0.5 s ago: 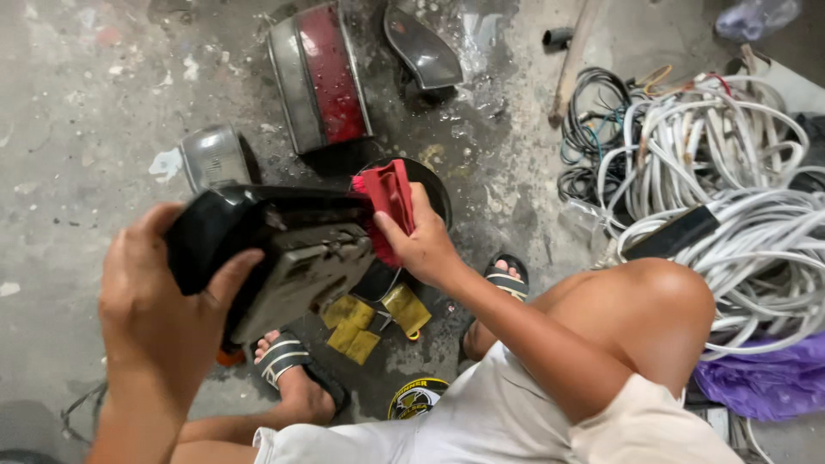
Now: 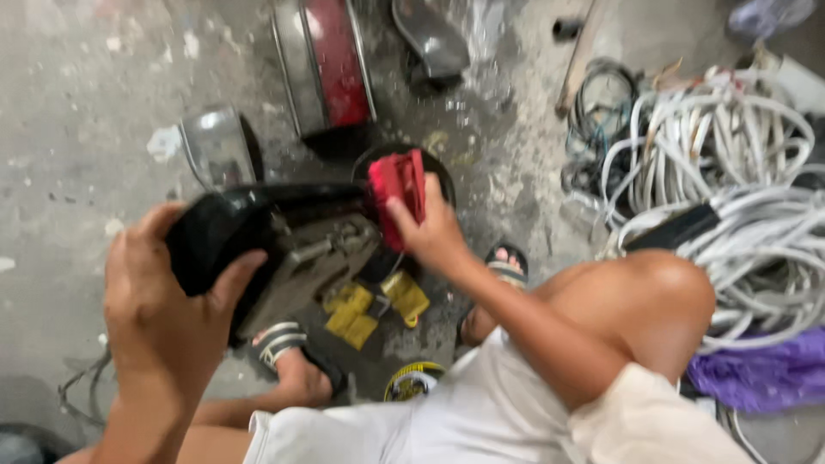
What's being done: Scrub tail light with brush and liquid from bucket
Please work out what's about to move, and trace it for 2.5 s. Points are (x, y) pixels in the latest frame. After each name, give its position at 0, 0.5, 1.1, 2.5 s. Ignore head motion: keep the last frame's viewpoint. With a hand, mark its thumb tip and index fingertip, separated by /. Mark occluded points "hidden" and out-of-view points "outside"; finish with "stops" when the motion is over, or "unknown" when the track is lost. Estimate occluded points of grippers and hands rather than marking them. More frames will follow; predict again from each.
black tail light housing: (277, 255) (271, 278) (288, 258) (272, 263)
red scrub brush: (398, 197) (386, 211) (419, 187) (409, 224)
right hand: (389, 217)/(406, 208) (386, 224)/(400, 190) (408, 189)/(427, 192) (394, 245)/(415, 203)

